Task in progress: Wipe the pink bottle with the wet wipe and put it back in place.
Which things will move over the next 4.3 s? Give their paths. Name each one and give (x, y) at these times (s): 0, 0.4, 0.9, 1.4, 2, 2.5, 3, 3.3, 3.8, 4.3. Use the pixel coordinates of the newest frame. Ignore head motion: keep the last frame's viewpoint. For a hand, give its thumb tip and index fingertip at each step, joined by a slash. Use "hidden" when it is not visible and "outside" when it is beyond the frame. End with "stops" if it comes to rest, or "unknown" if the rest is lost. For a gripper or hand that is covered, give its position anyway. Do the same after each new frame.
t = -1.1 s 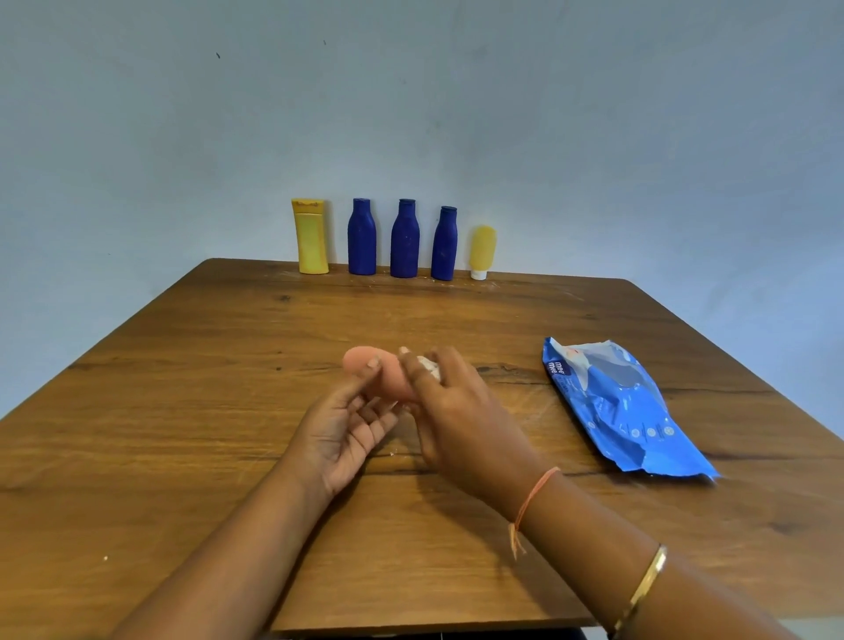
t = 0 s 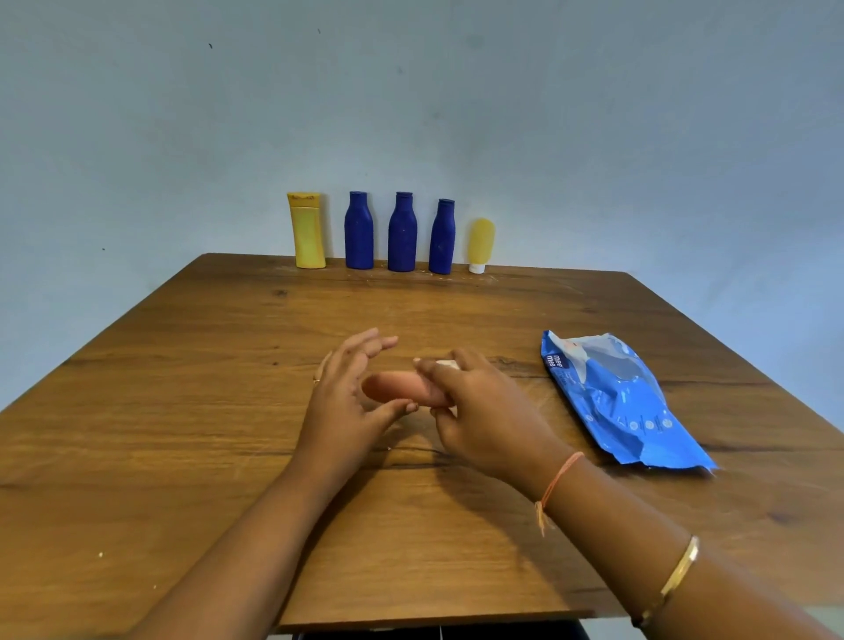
pink squeeze bottle: (406, 388) (404, 374) (399, 373) (398, 382) (391, 374) (394, 378) (389, 384) (398, 375) (399, 378) (406, 376)
white wet wipe: (447, 366) (448, 359) (443, 325) (406, 330) (406, 348) (406, 351) (392, 363) (410, 346) (400, 348) (435, 346)
left hand: (415, 402)/(400, 338) (408, 394)/(404, 362) (412, 395)/(403, 369) (414, 398)/(409, 365) (407, 391)/(404, 366) (410, 395)/(407, 375) (404, 395)/(408, 376) (409, 396)/(408, 374) (410, 396)/(413, 375) (412, 391)/(409, 369)
right hand: (420, 402)/(408, 343) (436, 368)/(418, 352) (443, 312)/(439, 298) (410, 322)/(405, 307) (409, 384)/(399, 318) (415, 385)/(390, 322) (396, 391)/(376, 327) (416, 377)/(394, 315) (404, 385)/(389, 319) (449, 365)/(426, 327)

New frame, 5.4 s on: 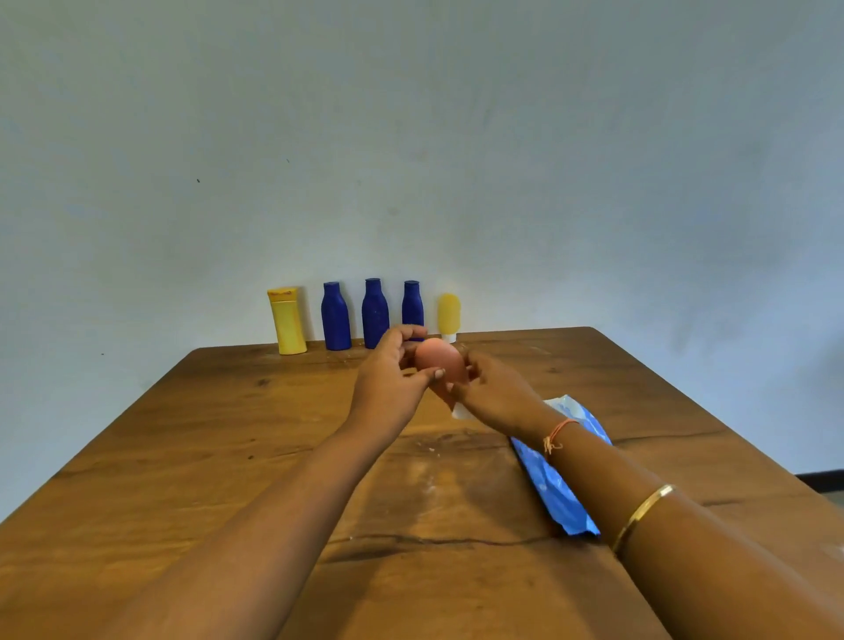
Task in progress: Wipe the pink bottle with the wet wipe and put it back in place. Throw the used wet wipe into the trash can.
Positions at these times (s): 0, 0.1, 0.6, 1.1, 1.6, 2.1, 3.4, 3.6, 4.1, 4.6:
pink squeeze bottle: (442, 367) (455, 353) (496, 303) (476, 317) (475, 316) (475, 316) (475, 316) (475, 316) (475, 316) hidden
white wet wipe: (462, 410) (473, 391) (505, 328) (491, 335) (495, 335) (489, 345) (332, 355) (305, 339) (219, 322) (57, 402)
left hand: (443, 368)/(429, 328) (453, 346)/(439, 310) (460, 365)/(452, 346) (457, 352)/(457, 346) (456, 353)/(455, 347) (439, 352)/(441, 341) (334, 359)/(333, 349) (307, 346)/(301, 338) (221, 322)/(216, 320) (66, 401)/(74, 382)
right hand: (438, 376)/(447, 358) (454, 361)/(457, 343) (494, 309)/(497, 301) (477, 320)/(480, 315) (484, 321)/(490, 303) (482, 332)/(479, 337) (336, 357)/(326, 353) (312, 335)/(303, 332) (228, 317)/(213, 312) (77, 393)/(65, 392)

